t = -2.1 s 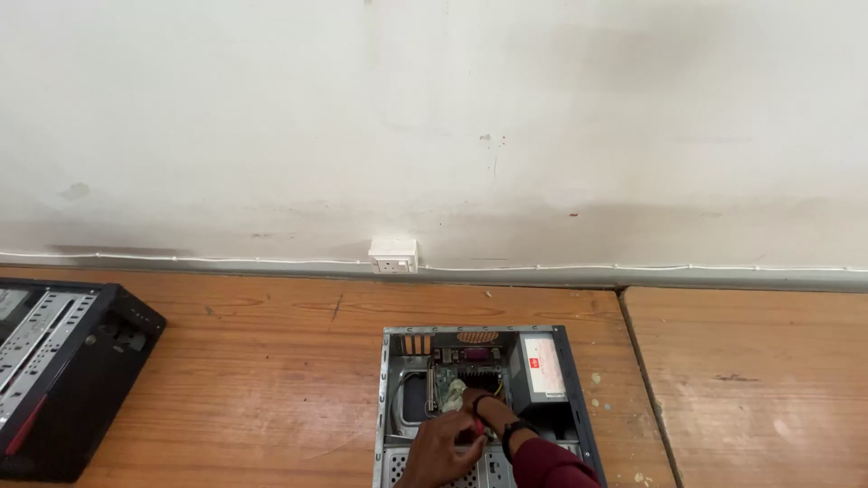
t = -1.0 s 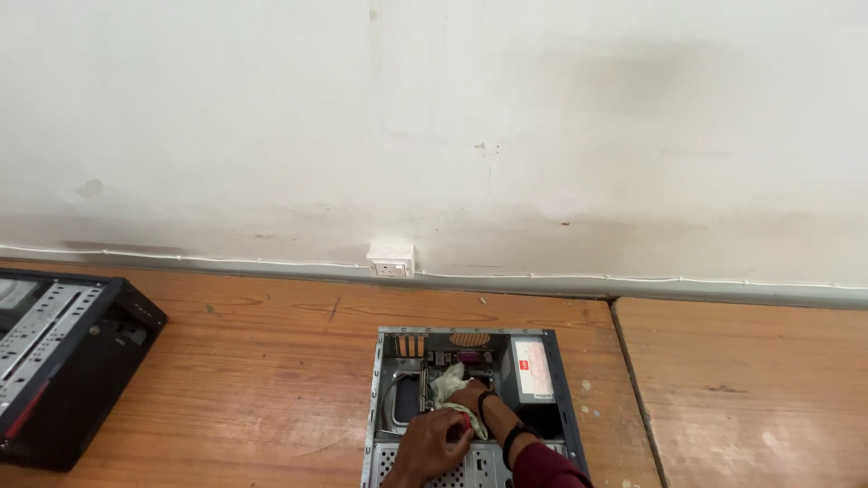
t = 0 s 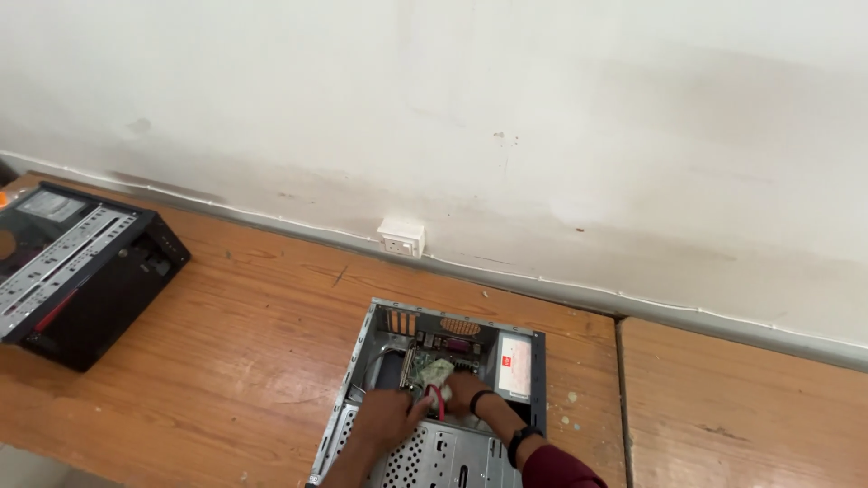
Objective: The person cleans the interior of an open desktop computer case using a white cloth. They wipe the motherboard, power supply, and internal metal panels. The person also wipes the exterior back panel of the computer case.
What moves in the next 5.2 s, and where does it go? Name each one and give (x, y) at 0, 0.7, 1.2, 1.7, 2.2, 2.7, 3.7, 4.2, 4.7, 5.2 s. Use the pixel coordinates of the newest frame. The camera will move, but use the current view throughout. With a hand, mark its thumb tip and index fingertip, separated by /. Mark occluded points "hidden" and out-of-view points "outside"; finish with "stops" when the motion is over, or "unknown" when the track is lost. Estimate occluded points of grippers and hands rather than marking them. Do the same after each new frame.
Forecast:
white cloth: (437, 375) (439, 361) (425, 355) (419, 358) (413, 350) (420, 363) (402, 338) (395, 338) (396, 332) (478, 350)
red data cable: (437, 396) hidden hidden hidden (354, 354) stops
left hand: (429, 400)/(399, 421) (396, 384)/(395, 378) (387, 383)/(385, 384) (377, 388)/(371, 395) (377, 387)/(376, 388) (375, 388)/(372, 391) (376, 368)/(381, 347) (376, 368)/(378, 342) (371, 364)/(370, 335) (368, 358)/(372, 334)
right hand: (446, 408)/(451, 392) (415, 406)/(421, 391) (422, 359)/(428, 348) (408, 410)/(396, 380) (401, 358)/(416, 352) (400, 387)/(401, 384) (392, 350)/(397, 348) (379, 344)/(385, 343) (386, 331)/(385, 328) (495, 359)/(492, 350)

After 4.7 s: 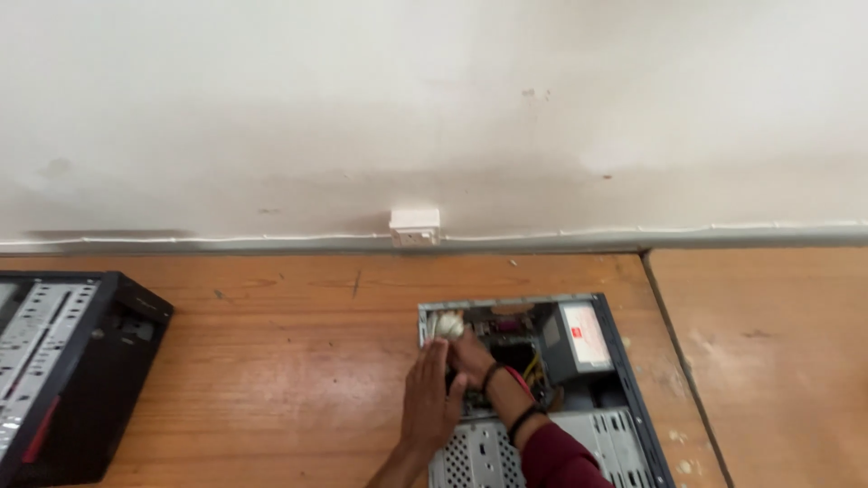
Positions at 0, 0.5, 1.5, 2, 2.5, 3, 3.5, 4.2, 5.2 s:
white cloth: (449, 327) (518, 317) (505, 309) (473, 333) (472, 329) (472, 336) (471, 336) (471, 338) (443, 319)
left hand: (462, 373)/(440, 341) (458, 367)/(442, 339) (454, 364)/(441, 338) (452, 363)/(441, 340) (452, 361)/(442, 340) stops
right hand: (440, 329)/(434, 326) (539, 320)/(531, 312) (493, 319)/(521, 301) (484, 344)/(483, 319) (483, 351)/(476, 315) (485, 351)/(482, 331) (487, 347)/(479, 327) (485, 351)/(480, 329) (441, 338)/(439, 326)

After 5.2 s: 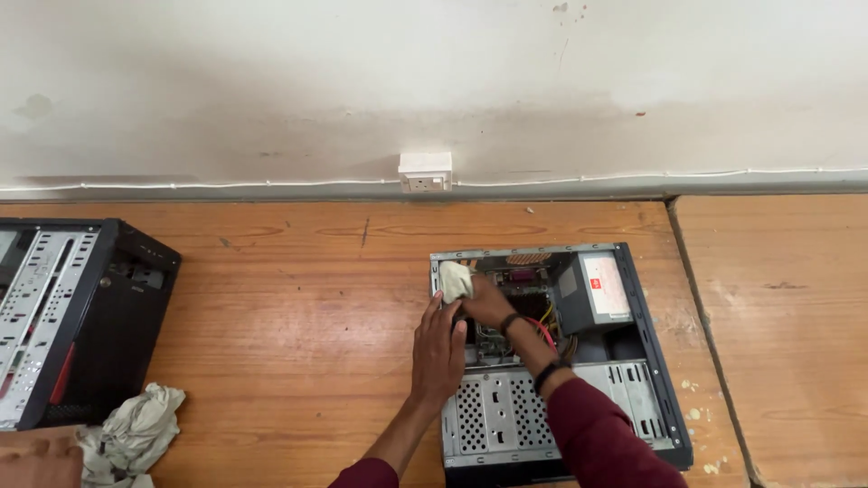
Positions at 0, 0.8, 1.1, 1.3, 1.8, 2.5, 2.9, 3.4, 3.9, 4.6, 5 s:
white cloth: (456, 281) (481, 295) (484, 302) (474, 301) (471, 294) (466, 282) (461, 284) (462, 297) (516, 279) (551, 252) (481, 341)
left hand: (460, 324)/(457, 302) (476, 318)/(468, 299) (475, 317)/(465, 298) (475, 321)/(466, 303) (468, 321)/(458, 302) (457, 316)/(454, 296) (459, 314)/(452, 292) (459, 310)/(454, 289) (500, 334)/(483, 304) (495, 297)/(496, 297) (501, 262)/(498, 260)
right hand: (454, 300)/(452, 288) (446, 341)/(437, 328) (449, 342)/(441, 328) (449, 340)/(442, 324) (455, 350)/(445, 344) (470, 294)/(462, 274) (447, 326)/(436, 315) (464, 331)/(452, 324) (519, 285)/(508, 263) (550, 270)/(548, 235) (487, 360)/(471, 319)

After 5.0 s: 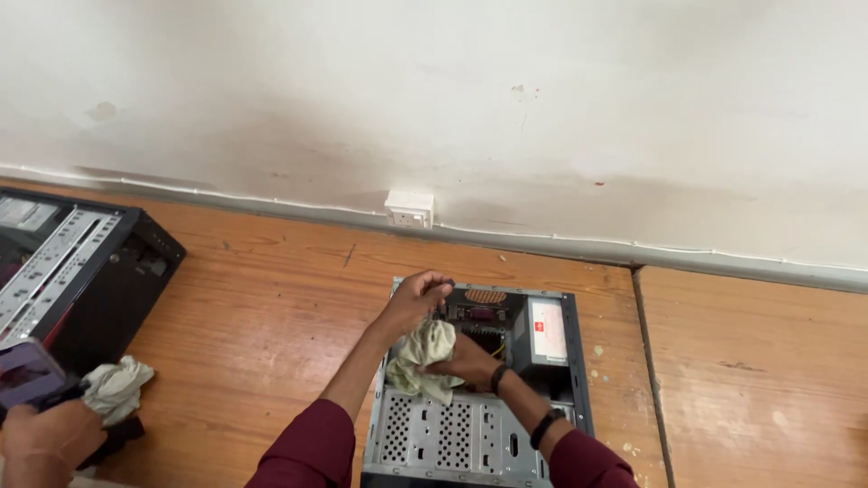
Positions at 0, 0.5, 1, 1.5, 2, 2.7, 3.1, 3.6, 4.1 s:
white cloth: (423, 358) (439, 334) (450, 311) (439, 351) (439, 341) (436, 380) (439, 375) (449, 313) (432, 352)
thin cable with black connector: (442, 293) (438, 288) (441, 287) (438, 298) (438, 302) (440, 314) (435, 312) (435, 286) (439, 291)
left hand: (449, 286)/(451, 286) (448, 288)/(448, 283) (446, 284)/(443, 277) (444, 282)/(440, 280) (443, 286)/(439, 283) (447, 291)/(444, 289) (437, 285)/(434, 283) (438, 283)/(432, 281) (443, 288)/(440, 286)
right hand: (424, 375)/(419, 337) (439, 337)/(439, 323) (442, 315)/(440, 298) (441, 357)/(442, 343) (440, 343)/(443, 330) (442, 390)/(448, 374) (443, 387)/(440, 378) (437, 317)/(436, 298) (429, 364)/(426, 350)

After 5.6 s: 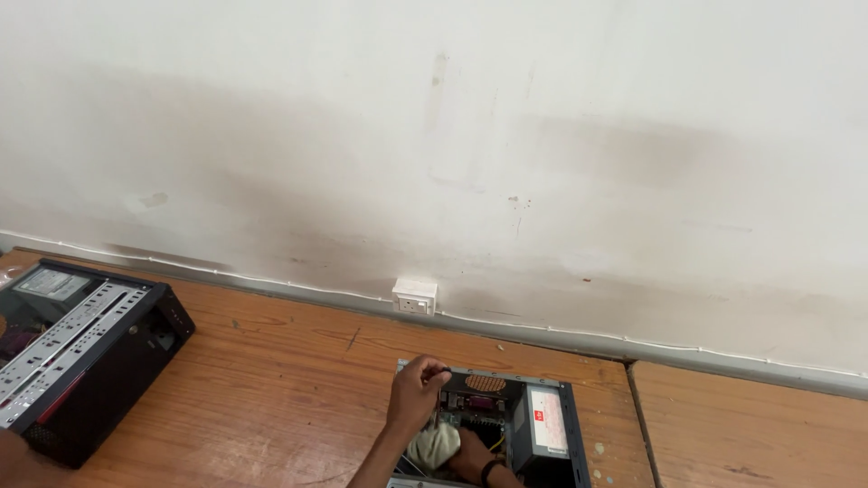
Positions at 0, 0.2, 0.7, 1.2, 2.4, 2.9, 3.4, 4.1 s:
white cloth: (435, 446) (433, 442) (440, 431) (435, 465) (441, 442) (449, 404) (434, 450) (448, 424)
thin cable with black connector: (441, 388) (439, 382) (440, 383) (443, 393) (443, 391) (444, 370) (441, 392) (412, 385)
left hand: (450, 373)/(444, 372) (444, 366)/(440, 366) (444, 372)/(440, 370) (450, 370)/(445, 369) (451, 370)/(445, 369) (447, 370)/(440, 367) (448, 369)/(443, 367) (418, 389)/(412, 378)
right hand: (440, 452)/(442, 431) (442, 458)/(444, 426) (438, 436)/(438, 415) (440, 479)/(437, 470) (440, 448)/(440, 435) (434, 411)/(436, 392) (436, 460)/(436, 458) (466, 433)/(450, 399)

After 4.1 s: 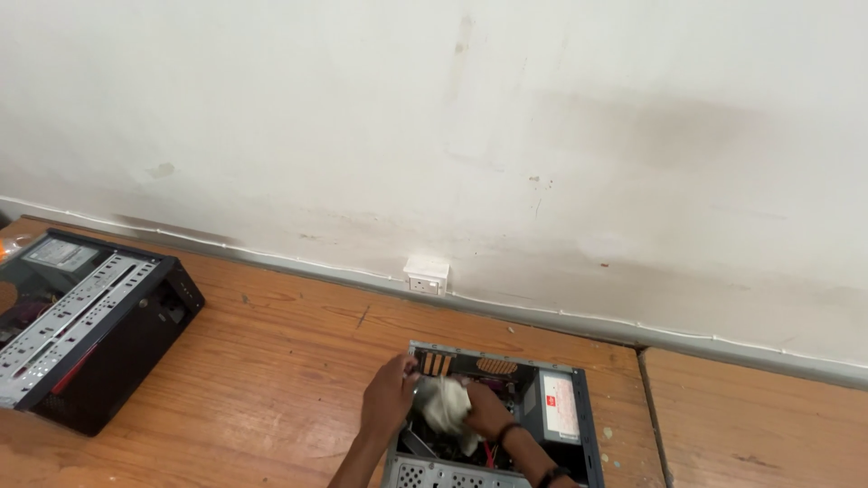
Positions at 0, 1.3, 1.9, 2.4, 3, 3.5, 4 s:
white cloth: (445, 407) (465, 373) (422, 370) (430, 416) (536, 376) (533, 355) (544, 420)
left hand: (416, 373)/(410, 362) (408, 384)/(404, 359) (403, 380)/(400, 354) (396, 382)/(395, 351) (402, 384)/(390, 352) (428, 426)/(411, 400) (434, 433)/(416, 412)
right hand: (462, 415)/(447, 382) (459, 380)/(481, 364) (416, 373)/(424, 356) (423, 435)/(419, 408) (518, 410)/(540, 372) (528, 377)/(534, 346) (544, 437)/(542, 420)

